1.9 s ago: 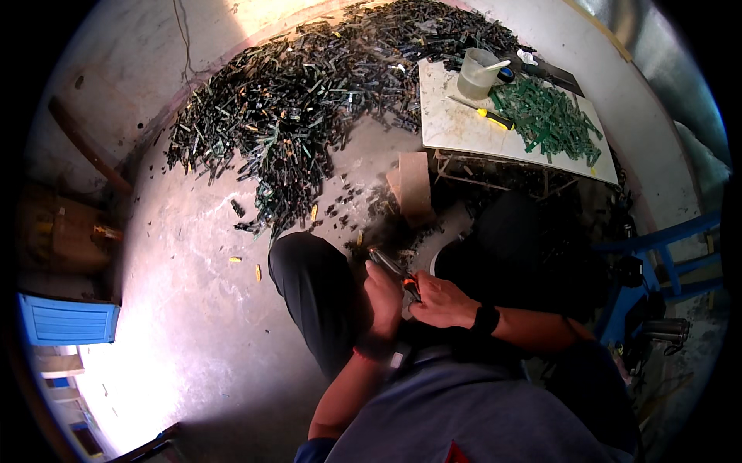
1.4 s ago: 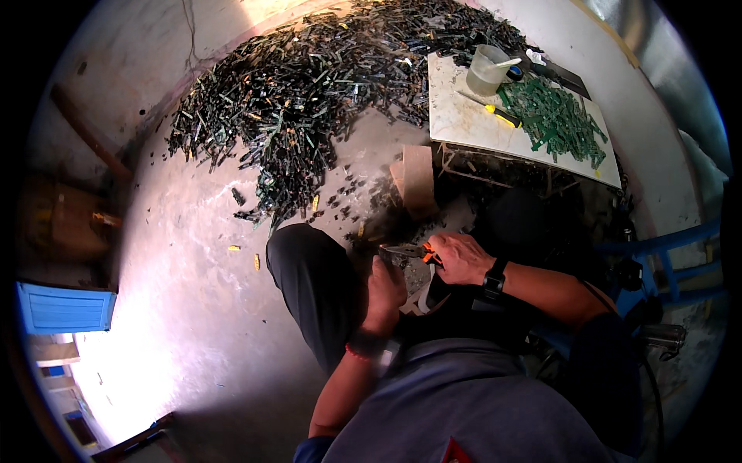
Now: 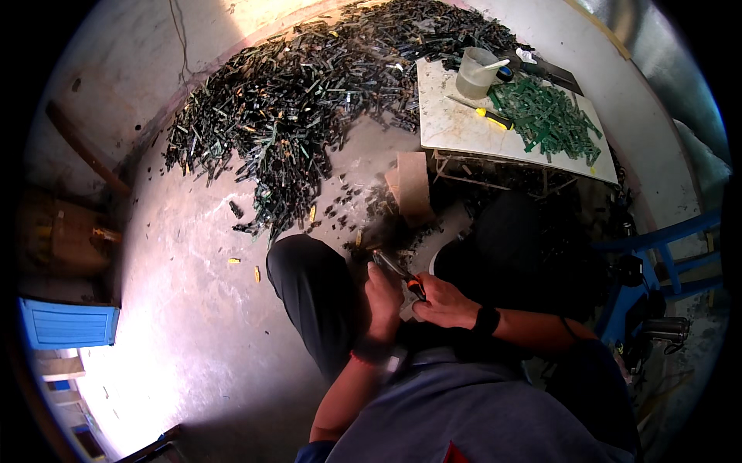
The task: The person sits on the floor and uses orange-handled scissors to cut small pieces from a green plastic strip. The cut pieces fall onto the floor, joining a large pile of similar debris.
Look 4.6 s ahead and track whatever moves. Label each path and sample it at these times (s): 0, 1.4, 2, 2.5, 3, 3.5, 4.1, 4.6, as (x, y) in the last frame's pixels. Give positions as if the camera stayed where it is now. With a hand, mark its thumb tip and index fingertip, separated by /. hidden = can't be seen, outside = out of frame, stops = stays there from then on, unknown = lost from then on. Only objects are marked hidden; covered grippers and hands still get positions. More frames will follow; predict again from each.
orange-handled pliers: (410, 281) (443, 243) (431, 287) (429, 286) (431, 283) (434, 281) (428, 283) (426, 285)
small dark green circuit strip: (378, 259) (391, 269) (391, 269) (395, 270) (394, 268) (394, 268) (389, 268) (387, 270)
left hand: (368, 263)/(388, 280) (385, 266)/(396, 294) (381, 262)/(398, 289) (384, 262)/(400, 290) (383, 266)/(397, 289) stops
right hand: (417, 304)/(420, 289) (452, 259)/(449, 248) (448, 311)/(428, 313) (448, 310)/(424, 316) (441, 298)/(425, 309) (446, 289)/(432, 310) (435, 295)/(430, 312) (434, 305)/(424, 304)

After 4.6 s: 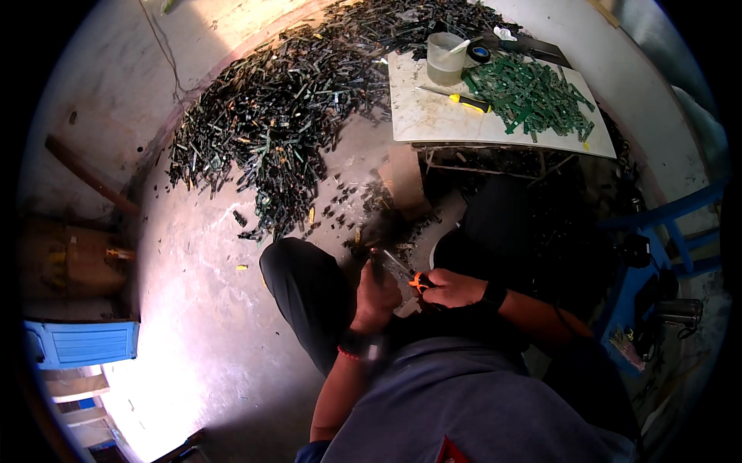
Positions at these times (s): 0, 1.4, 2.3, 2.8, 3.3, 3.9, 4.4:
orange-handled pliers: (415, 279) (409, 273) (404, 277) (407, 272) (421, 251) (405, 277) (404, 276)
right hand: (424, 299)/(415, 298) (420, 299)/(426, 279) (413, 303)/(417, 289) (423, 282)/(420, 269) (437, 267)/(428, 248) (418, 298)/(415, 280) (415, 298)/(415, 281)

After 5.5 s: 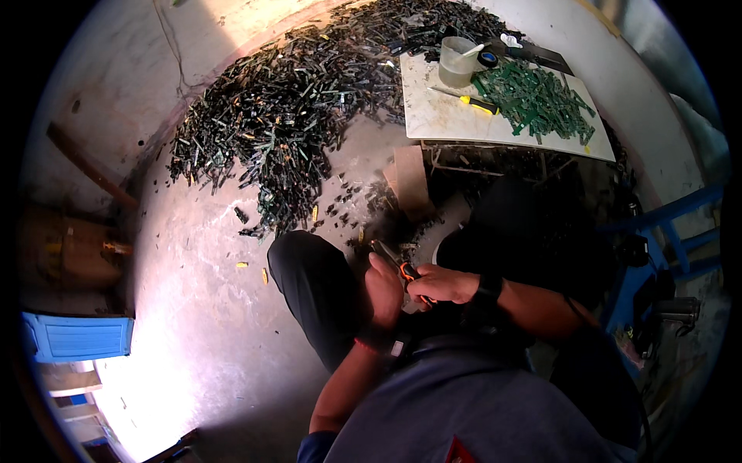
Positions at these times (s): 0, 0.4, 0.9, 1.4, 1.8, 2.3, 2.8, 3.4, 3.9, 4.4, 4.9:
orange-handled pliers: (405, 269) (403, 272) (428, 262) (415, 270) (413, 270) (411, 273) (403, 278) (431, 246) (421, 271) (414, 268) (410, 267)
small dark green circuit strip: (377, 250) (377, 253) (385, 270) (378, 261) (377, 260) (377, 257) (373, 257) (374, 264) (380, 260) stops
right hand: (413, 297)/(420, 304) (409, 302)/(409, 302) (446, 263)/(439, 250) (428, 292)/(423, 270) (424, 291)/(424, 273) (422, 295)/(421, 276) (412, 299)/(409, 285) (444, 257)/(441, 243) (434, 293)/(424, 286) (426, 288)/(424, 271) (424, 287)/(427, 269)

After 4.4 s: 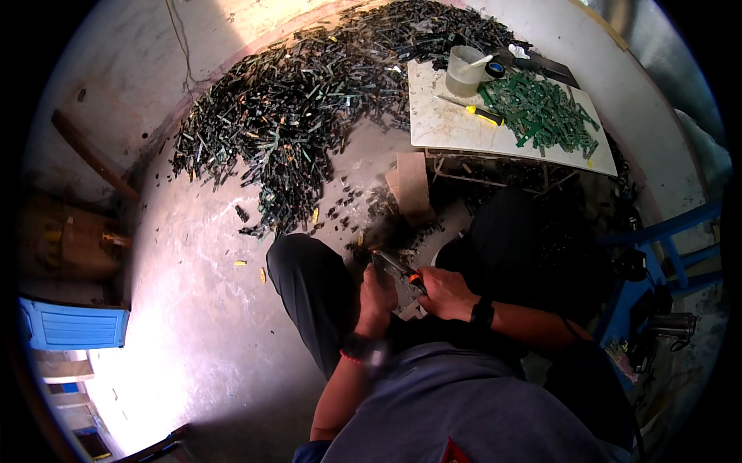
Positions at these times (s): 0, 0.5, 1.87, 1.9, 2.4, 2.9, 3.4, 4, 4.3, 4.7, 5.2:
orange-handled pliers: (412, 275) (408, 274) (425, 284) stops
left hand: (368, 264)/(384, 283) (370, 264)/(385, 281) (376, 262)/(390, 289) (377, 262)/(391, 289) (378, 263)/(391, 290) (383, 267)/(394, 288) (384, 267)/(396, 290) (394, 272)/(397, 283) (382, 272)/(390, 288) (382, 267)/(392, 291) (384, 264)/(397, 291)
right hand: (423, 295)/(422, 279) (422, 294)/(425, 277) (440, 306)/(421, 303) (441, 306)/(421, 305) (439, 304)/(420, 310) (433, 290)/(422, 306) (431, 288)/(421, 309) (428, 287)/(427, 309) (430, 298)/(423, 310) (439, 296)/(426, 311) (437, 292)/(427, 311)

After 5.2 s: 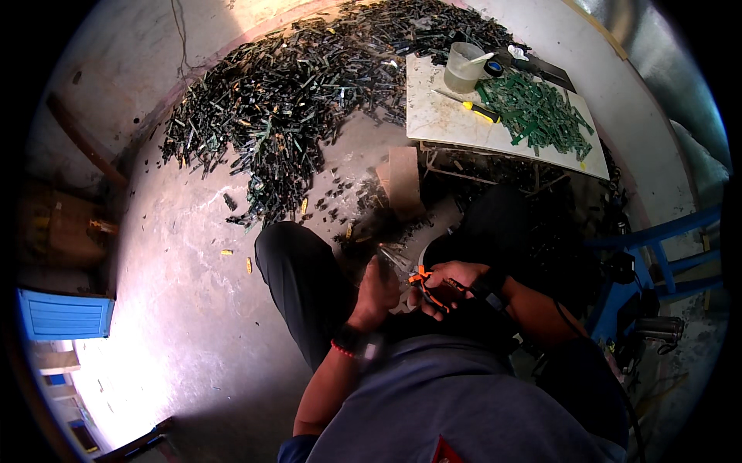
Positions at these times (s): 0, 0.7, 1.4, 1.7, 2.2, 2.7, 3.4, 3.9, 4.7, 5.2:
orange-handled pliers: (417, 274) (411, 274) (410, 270) (406, 267) (404, 259) (401, 263) (399, 268) (393, 268) (406, 255) (410, 248)
small dark green circuit strip: (381, 260) (377, 259) (371, 257) (371, 256) (369, 254) (365, 253) (365, 255) (368, 251) (368, 254) hidden
left hand: (374, 255)/(386, 283) (381, 268)/(383, 275) (360, 261)/(372, 280) (363, 257)/(378, 276) (360, 259)/(375, 271) (360, 257)/(375, 266) (361, 258)/(381, 274) (365, 253)/(379, 274) (361, 256)/(377, 276) (365, 258)/(381, 279)
right hand: (428, 285)/(417, 304) (418, 281)/(415, 301) (419, 287)/(423, 271) (415, 287)/(419, 271) (416, 274)/(421, 256) (412, 280)/(419, 264) (409, 285)/(415, 269) (404, 294)/(403, 288) (418, 268)/(419, 245) (422, 254)/(423, 246)

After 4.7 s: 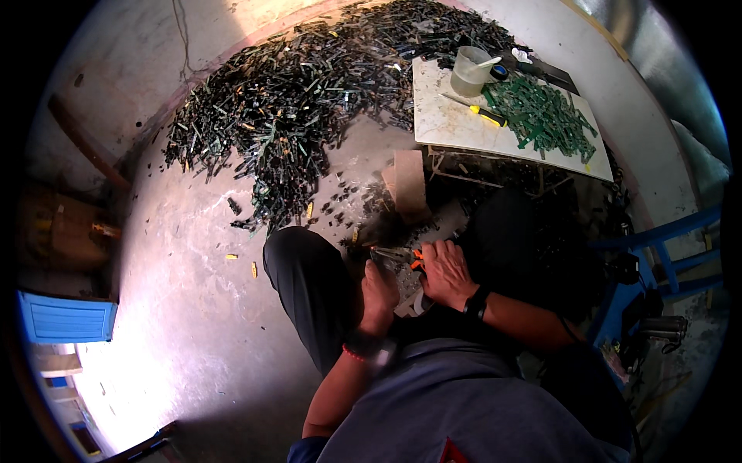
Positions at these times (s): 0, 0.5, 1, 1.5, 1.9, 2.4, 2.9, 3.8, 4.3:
left hand: (369, 260)/(385, 280) (374, 263)/(390, 284) (380, 269)/(388, 275) (362, 257)/(379, 279) (364, 258)/(382, 280) (369, 258)/(388, 277) (394, 275)/(392, 273) (367, 259)/(383, 280) (367, 261)/(385, 281)
right hand: (426, 272)/(427, 249) (430, 258)/(431, 250) (406, 297)/(402, 286) (429, 270)/(431, 255) (423, 269)/(423, 247) (426, 268)/(427, 260) (412, 300)/(409, 295) (425, 267)/(428, 254) (418, 278)/(419, 267)

